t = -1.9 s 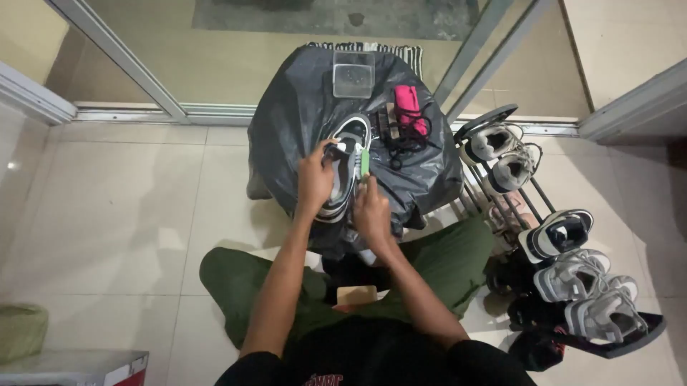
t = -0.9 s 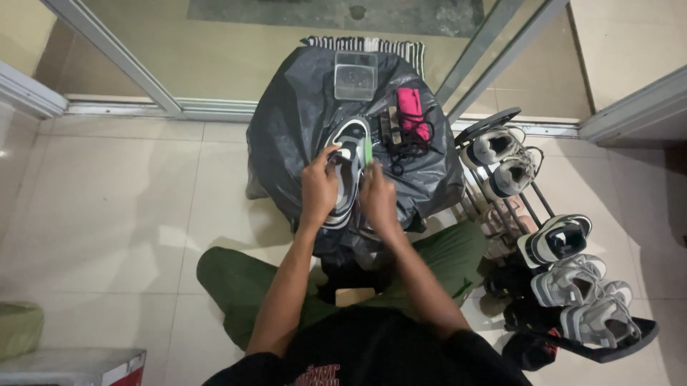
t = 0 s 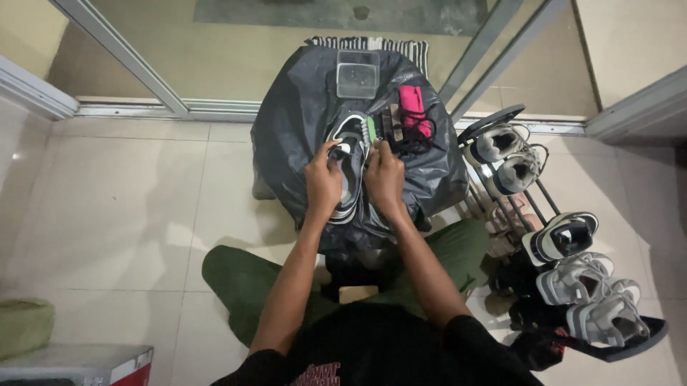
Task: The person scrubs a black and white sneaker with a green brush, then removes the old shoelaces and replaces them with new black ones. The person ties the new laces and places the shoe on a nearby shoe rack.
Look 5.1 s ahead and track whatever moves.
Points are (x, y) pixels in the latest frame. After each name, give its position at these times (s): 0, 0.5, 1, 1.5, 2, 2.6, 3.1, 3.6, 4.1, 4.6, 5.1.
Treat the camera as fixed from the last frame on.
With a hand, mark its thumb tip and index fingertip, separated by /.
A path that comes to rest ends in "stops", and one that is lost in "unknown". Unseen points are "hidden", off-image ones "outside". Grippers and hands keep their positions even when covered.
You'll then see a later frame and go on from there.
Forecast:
green scrub brush: (372, 134) (370, 146) (361, 122) (348, 128) (354, 116) (344, 126) (354, 118) (375, 109) (368, 125) (376, 126) (373, 152)
right hand: (376, 152)/(372, 146) (370, 165)/(369, 158) (367, 139)/(364, 129) (359, 136)/(354, 129) (369, 126)/(362, 119) (363, 130)/(353, 124) (369, 127)/(362, 120) (388, 119)/(383, 116) (382, 134)/(375, 126) (384, 139)/(380, 131) (369, 173)/(370, 157)

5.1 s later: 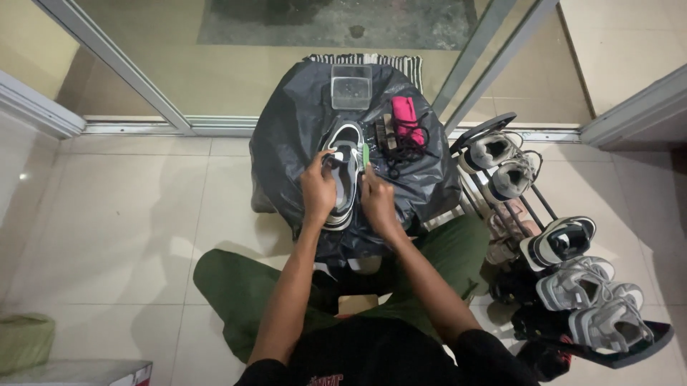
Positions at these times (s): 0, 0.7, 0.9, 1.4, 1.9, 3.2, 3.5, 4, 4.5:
green scrub brush: (366, 159) (361, 137) (356, 126) (360, 172) (357, 126) (372, 200) (380, 188) (359, 160) (374, 166)
left hand: (327, 165)/(333, 150) (327, 166)/(335, 152) (327, 166)/(334, 151) (328, 164)/(336, 147) (327, 168)/(334, 151) (333, 165)/(336, 142) (337, 166)/(345, 154) (330, 170)/(339, 168) (344, 191)/(354, 180)
right hand: (364, 179)/(364, 163) (363, 157)/(362, 143) (360, 145)/(359, 130) (361, 199)/(360, 176) (363, 151)/(361, 128) (382, 225)/(377, 208) (377, 204)/(385, 190) (352, 185)/(366, 160) (378, 182)/(379, 173)

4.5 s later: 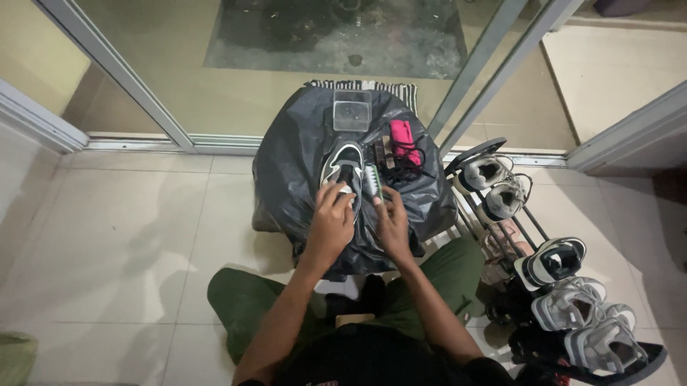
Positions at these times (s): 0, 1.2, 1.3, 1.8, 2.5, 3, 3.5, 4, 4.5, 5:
green scrub brush: (375, 183) (358, 183) (357, 175) (357, 180) (357, 182) (357, 182) (355, 185) (354, 187) (355, 184) (357, 158)
left hand: (346, 206)/(356, 196) (348, 194)/(348, 182) (347, 195)/(348, 181) (348, 194)/(350, 180) (346, 195)/(350, 181) (347, 194)/(349, 181) (346, 195)/(348, 181) (345, 195)/(347, 183) (345, 196)/(347, 183) (350, 195)/(352, 181)
right hand: (378, 199)/(379, 190) (361, 215)/(360, 189) (364, 199)/(362, 176) (359, 208)/(362, 183) (359, 214)/(359, 186) (360, 217)/(360, 190) (361, 219)/(359, 192) (361, 219)/(358, 194) (362, 212)/(360, 189) (364, 177)/(361, 160)

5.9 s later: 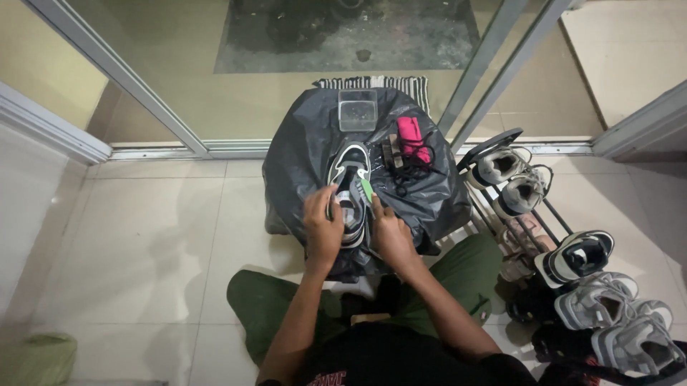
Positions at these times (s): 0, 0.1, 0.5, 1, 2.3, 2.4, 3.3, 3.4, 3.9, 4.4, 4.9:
green scrub brush: (367, 192) (368, 192) (368, 191) (346, 180) (344, 182) (343, 194) (349, 179) (352, 168) (354, 163) (360, 109) (363, 111)
left hand: (334, 203)/(337, 185) (333, 201)/(332, 180) (336, 202)/(342, 192) (339, 206)/(341, 202) (338, 207)/(336, 207) (342, 208)/(339, 208) (335, 203)/(335, 207) stops
right hand: (378, 225)/(375, 196) (379, 225)/(375, 196) (378, 217)/(374, 194) (353, 202)/(351, 186) (352, 205)/(345, 196) (352, 218)/(344, 208) (355, 203)/(351, 191) (361, 192)/(353, 179) (378, 189)/(369, 175) (365, 119)/(364, 120) (368, 121)/(372, 124)

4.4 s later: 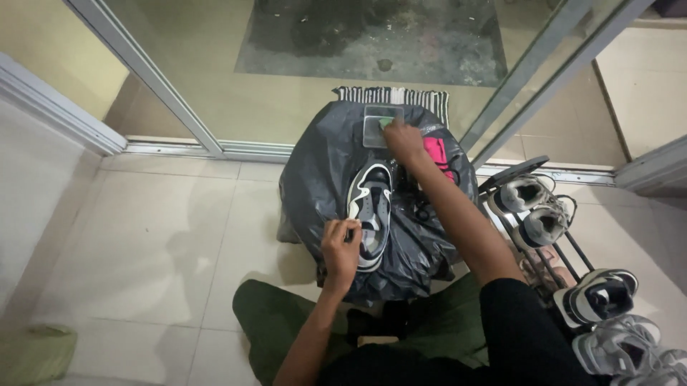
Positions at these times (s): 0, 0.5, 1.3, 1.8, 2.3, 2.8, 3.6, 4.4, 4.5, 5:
green scrub brush: (386, 125) (388, 127) (390, 121) (376, 154) (369, 214) (370, 218) (369, 218) (377, 189) (375, 186) (382, 172)
right hand: (391, 137)/(389, 137) (393, 137)/(396, 141) (394, 134)/(395, 130) (397, 169)/(390, 162) (386, 239)/(374, 225) (388, 245)/(375, 229) (389, 243)/(374, 229) (388, 210)/(381, 192) (385, 205)/(377, 189) (396, 194)/(385, 174)

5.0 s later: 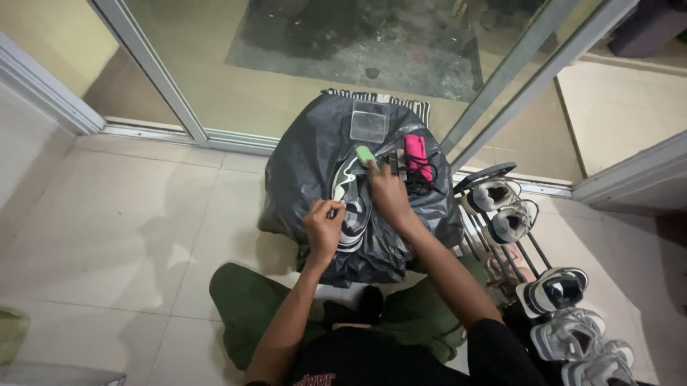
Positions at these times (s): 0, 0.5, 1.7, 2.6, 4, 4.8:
green scrub brush: (367, 159) (352, 194) (368, 161) (352, 191) (375, 162) (393, 159)
right hand: (379, 180)/(370, 160) (371, 222)/(354, 200) (380, 181)/(369, 165) (373, 213)/(355, 198) (389, 187)/(374, 165) (401, 178)/(391, 161)

